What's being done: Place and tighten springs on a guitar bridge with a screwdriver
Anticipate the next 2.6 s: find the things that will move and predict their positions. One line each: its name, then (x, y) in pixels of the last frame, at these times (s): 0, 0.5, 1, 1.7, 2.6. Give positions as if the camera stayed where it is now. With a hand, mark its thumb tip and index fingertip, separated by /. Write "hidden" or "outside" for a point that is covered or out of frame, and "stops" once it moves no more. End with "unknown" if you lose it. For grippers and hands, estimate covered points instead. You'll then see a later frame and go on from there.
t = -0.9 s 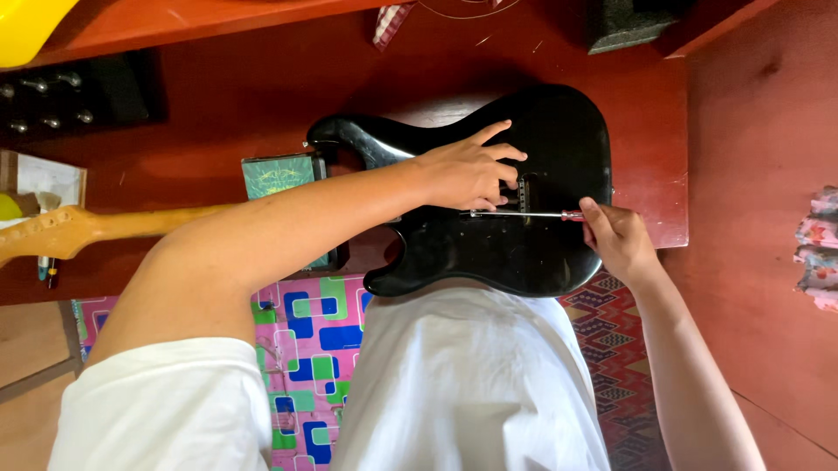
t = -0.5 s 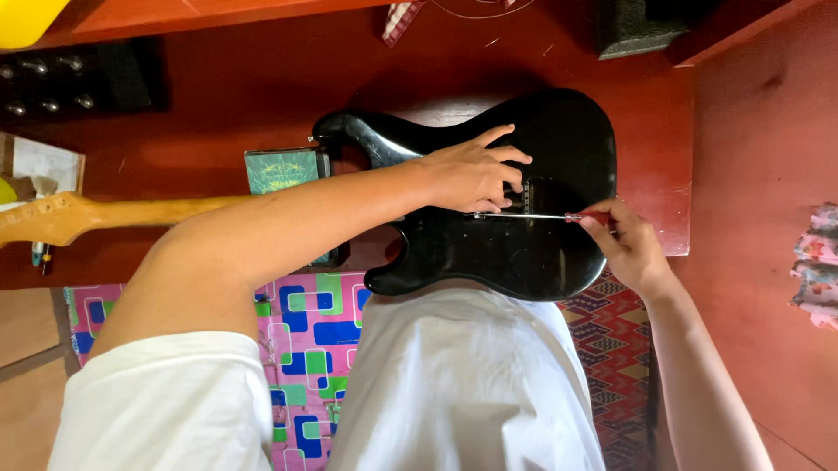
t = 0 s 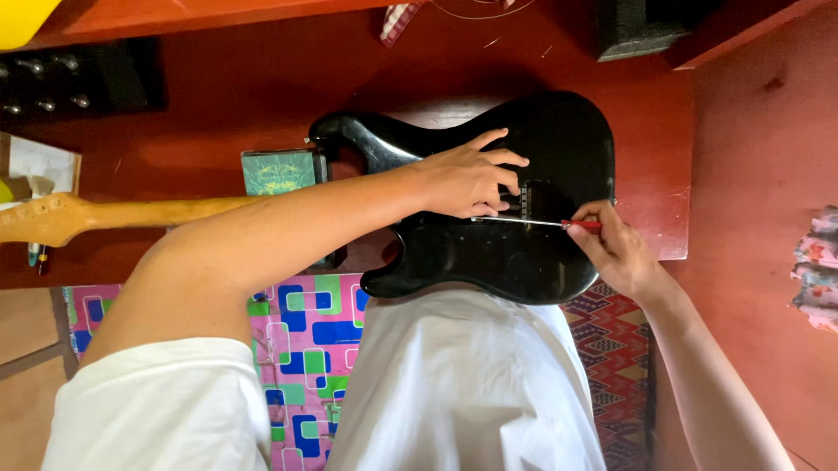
red-handled screwdriver: (550, 224) (550, 220) (556, 231) (626, 224) (611, 203)
left hand: (497, 214)/(495, 209) (496, 213)/(496, 209) (499, 214)/(493, 211) (507, 212)/(510, 210) (502, 222)/(525, 210)
right hand: (577, 234)/(579, 223) (575, 225)/(576, 211) (578, 231)/(582, 240) (657, 229)/(660, 244) (648, 205)/(642, 214)

